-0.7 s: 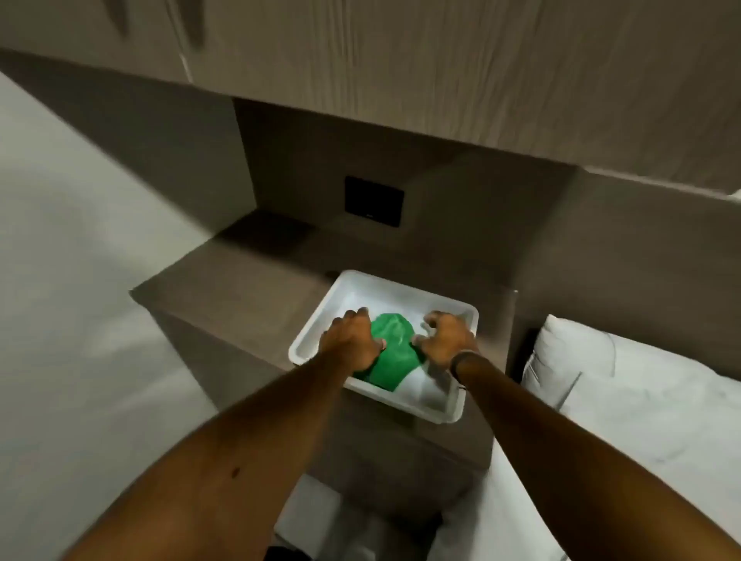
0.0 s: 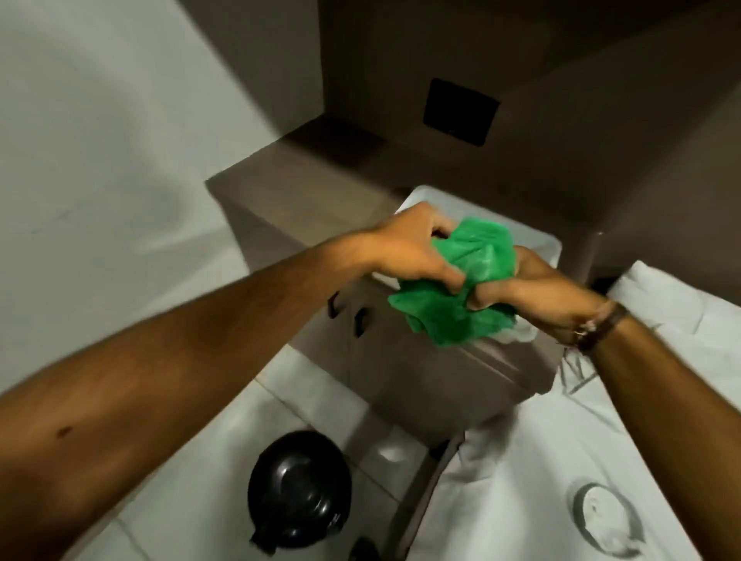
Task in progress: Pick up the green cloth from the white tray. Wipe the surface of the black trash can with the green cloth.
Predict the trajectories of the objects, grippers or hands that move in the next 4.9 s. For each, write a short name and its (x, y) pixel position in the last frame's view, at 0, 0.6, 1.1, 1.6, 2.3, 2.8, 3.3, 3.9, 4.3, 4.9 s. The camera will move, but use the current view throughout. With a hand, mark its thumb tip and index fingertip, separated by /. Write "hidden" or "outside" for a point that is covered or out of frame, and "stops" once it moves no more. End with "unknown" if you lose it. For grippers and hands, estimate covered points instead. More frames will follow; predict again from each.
green cloth: (461, 283) (345, 490) (314, 470) (303, 474) (315, 488) (269, 460) (335, 507) (289, 511) (314, 454) (323, 471)
black trash can: (300, 489) (300, 489) (300, 489) (300, 489) (300, 489) (300, 489) (300, 489) (300, 489) (300, 489) (306, 510)
left hand: (459, 287)/(462, 263) (249, 494)/(221, 462) (302, 539)/(255, 489) (305, 549)/(256, 493) (302, 549)/(255, 494) (299, 552)/(255, 492) (307, 547)/(256, 494) (302, 539)/(255, 494) (305, 545)/(257, 494) (266, 542)/(290, 465)
right hand: (469, 308)/(450, 270) (347, 485)/(339, 464) (313, 495)/(310, 463) (309, 496)/(298, 468) (323, 509)/(311, 482) (273, 469)/(275, 462) (330, 516)/(332, 506) (296, 539)/(281, 509) (316, 469)/(312, 448) (324, 481)/(317, 465)

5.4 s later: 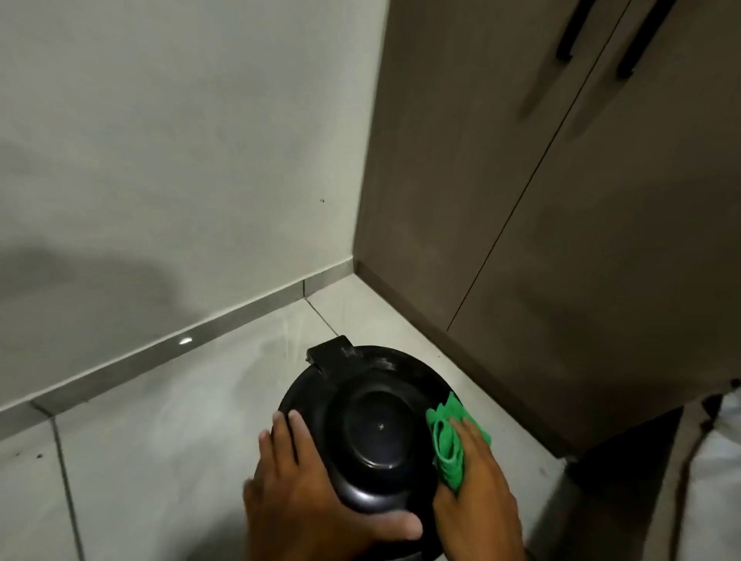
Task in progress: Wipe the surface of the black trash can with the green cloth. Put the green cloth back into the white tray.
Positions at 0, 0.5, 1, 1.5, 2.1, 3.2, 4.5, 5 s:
green cloth: (452, 437) (341, 354) (283, 391) (356, 385) (412, 340) (318, 372) (365, 452) (695, 97)
left hand: (411, 469)/(281, 375) (416, 502)/(287, 405) (396, 490)/(287, 410) (404, 498)/(279, 406) (423, 513)/(297, 406) (397, 493)/(288, 402) (380, 481)/(312, 399) unknown
right hand: (438, 467)/(452, 408) (332, 388)/(322, 348) (280, 434)/(287, 421) (367, 427)/(336, 377) (414, 357)/(428, 368) (314, 396)/(327, 385) (359, 497)/(337, 443) unknown

